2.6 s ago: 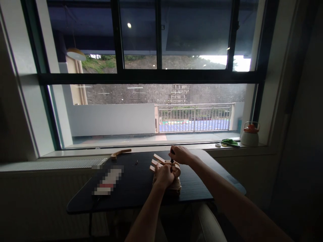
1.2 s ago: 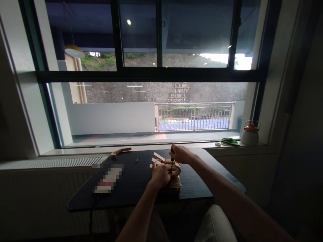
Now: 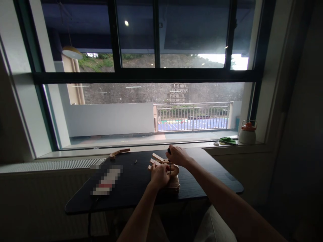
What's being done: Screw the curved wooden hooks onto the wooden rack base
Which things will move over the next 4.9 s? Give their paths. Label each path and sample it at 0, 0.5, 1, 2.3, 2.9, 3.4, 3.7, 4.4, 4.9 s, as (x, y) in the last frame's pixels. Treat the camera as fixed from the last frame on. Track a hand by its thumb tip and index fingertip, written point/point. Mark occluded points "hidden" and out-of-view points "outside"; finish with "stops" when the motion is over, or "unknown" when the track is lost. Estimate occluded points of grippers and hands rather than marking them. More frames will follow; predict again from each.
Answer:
left hand: (172, 172)/(171, 172) (171, 174)/(172, 172) (171, 174)/(173, 173) (172, 174)/(173, 171) (171, 173)/(173, 171) (169, 181)/(171, 173) stops

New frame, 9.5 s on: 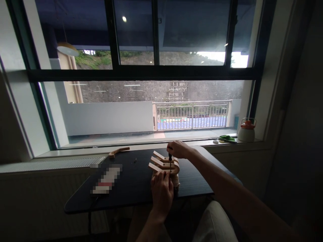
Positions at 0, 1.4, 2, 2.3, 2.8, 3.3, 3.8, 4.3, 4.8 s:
left hand: (169, 179)/(172, 172) (169, 179)/(171, 172) (169, 179)/(172, 172) (164, 182)/(165, 177) (165, 188)/(160, 175) unknown

